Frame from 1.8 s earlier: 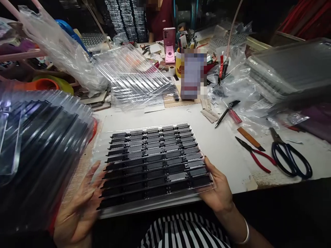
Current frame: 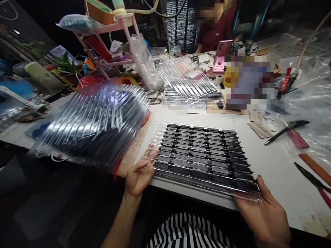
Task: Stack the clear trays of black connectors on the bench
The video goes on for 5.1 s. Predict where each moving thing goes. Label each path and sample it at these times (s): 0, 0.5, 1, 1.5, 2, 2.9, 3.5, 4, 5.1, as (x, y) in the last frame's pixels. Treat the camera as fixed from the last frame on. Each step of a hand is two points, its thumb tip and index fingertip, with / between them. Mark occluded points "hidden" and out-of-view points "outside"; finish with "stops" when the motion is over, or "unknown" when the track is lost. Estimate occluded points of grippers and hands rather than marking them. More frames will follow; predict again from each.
clear ribbed tray of black connectors: (197, 155) (198, 154) (194, 151) (195, 148) (196, 147) (197, 152) (198, 150) (196, 149) (200, 151)
left hand: (148, 160)/(152, 144) (149, 164)/(152, 144) (148, 156)/(151, 143) (149, 159)/(151, 141) (148, 154)/(149, 142) (150, 158)/(151, 143) (149, 158)/(150, 145) (151, 158)/(153, 144) (149, 153)/(154, 143)
right hand: (257, 176)/(248, 164) (255, 175)/(247, 166) (256, 175)/(247, 163) (256, 173)/(247, 161) (264, 175)/(249, 164) (257, 176)/(246, 164) (258, 182)/(248, 174) (264, 180)/(246, 175) (275, 187)/(251, 184)

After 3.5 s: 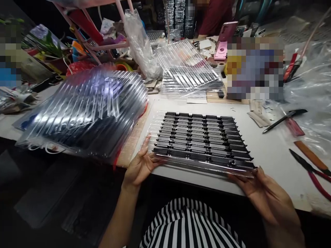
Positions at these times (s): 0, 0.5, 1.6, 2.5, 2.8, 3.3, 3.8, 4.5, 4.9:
clear ribbed tray of black connectors: (198, 139) (196, 138) (201, 139) (203, 141) (201, 141) (188, 154) (186, 159) (194, 152) (193, 148)
left hand: (149, 147)/(150, 135) (150, 147)/(153, 134) (149, 142)/(153, 132) (146, 141)/(152, 133) (143, 140)/(151, 134) (148, 156)/(139, 142) (159, 149)/(147, 133) unknown
right hand: (255, 167)/(246, 160) (261, 164)/(245, 161) (272, 170)/(249, 168) (268, 168)/(248, 168) (265, 176)/(249, 176) (234, 198)/(219, 198) (231, 180)/(216, 175) (287, 186)/(275, 170) (258, 157)/(256, 143)

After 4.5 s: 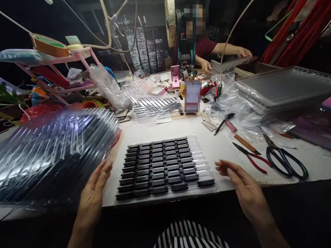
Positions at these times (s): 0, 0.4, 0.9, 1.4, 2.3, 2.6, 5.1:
clear ribbed tray of black connectors: (163, 167) (162, 164) (162, 163) (160, 162) (160, 161) (160, 160) (159, 170)
clear ribbed plastic tray: (44, 145) (44, 145) (44, 145) (44, 145) (44, 145) (44, 145) (116, 129)
right hand: (227, 173)/(220, 163) (207, 156)/(205, 146) (215, 167)/(208, 157) (203, 171)/(200, 157) (203, 157)/(193, 144) (203, 156)/(194, 143) (185, 150)/(181, 142)

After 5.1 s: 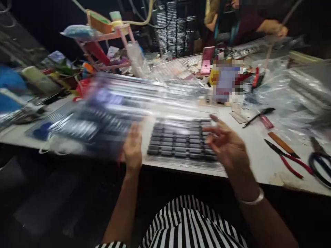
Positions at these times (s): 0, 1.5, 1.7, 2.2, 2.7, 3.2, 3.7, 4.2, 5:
clear ribbed tray of black connectors: (185, 142) (187, 140) (186, 140) (193, 169) (191, 134) (189, 140) (187, 138) stops
clear ribbed plastic tray: (147, 103) (187, 139) (186, 139) (193, 166) (190, 131) (189, 144) (186, 142) (187, 142) (189, 141)
left hand: (136, 134)/(131, 126) (159, 137)/(155, 127) (156, 135)/(154, 127) (144, 169)/(151, 156) (134, 133)/(141, 134) (155, 130)/(151, 133) (156, 132)/(157, 125) (149, 138)/(154, 131) (152, 139)/(155, 133)
right hand: (215, 128)/(211, 121) (220, 136)/(211, 126) (215, 133)/(208, 125) (255, 179)/(237, 160) (249, 131)/(241, 133) (221, 133)/(225, 132) (216, 134)/(212, 127) (223, 137)/(225, 131) (233, 131)/(228, 127)

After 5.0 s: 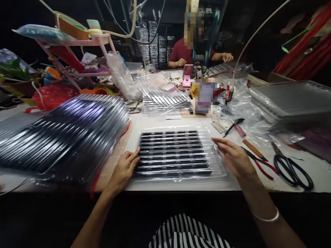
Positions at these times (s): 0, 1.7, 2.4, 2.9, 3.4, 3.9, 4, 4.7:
clear ribbed tray of black connectors: (177, 152) (271, 164) (203, 109) (182, 154) (181, 153) (175, 151) (175, 154) (184, 184)
clear ribbed plastic tray: (177, 156) (177, 156) (177, 156) (177, 156) (177, 156) (177, 156) (180, 158) (192, 190)
left hand: (139, 157)/(142, 149) (242, 181)/(239, 173) (145, 139)/(147, 139) (136, 162)/(136, 154) (153, 147)/(148, 137) (159, 150)/(156, 138) (148, 155)/(150, 144) (133, 192)/(142, 182)

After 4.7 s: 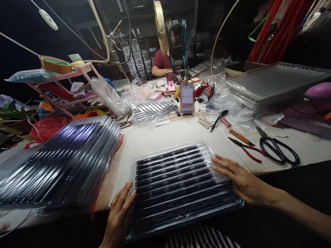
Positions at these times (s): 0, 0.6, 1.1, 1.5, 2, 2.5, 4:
clear ribbed tray of black connectors: (178, 186) (163, 161) (169, 160) (173, 162) stops
clear ribbed plastic tray: (178, 190) (164, 159) (169, 158) (173, 160) (173, 158) (174, 157) (170, 161)
left hand: (130, 204)/(135, 193) (119, 167)/(123, 162) unknown
right hand: (235, 182)/(212, 167) (217, 144)/(210, 140) (194, 133)/(200, 143) (177, 148)/(174, 137) (169, 152)/(168, 138) unknown

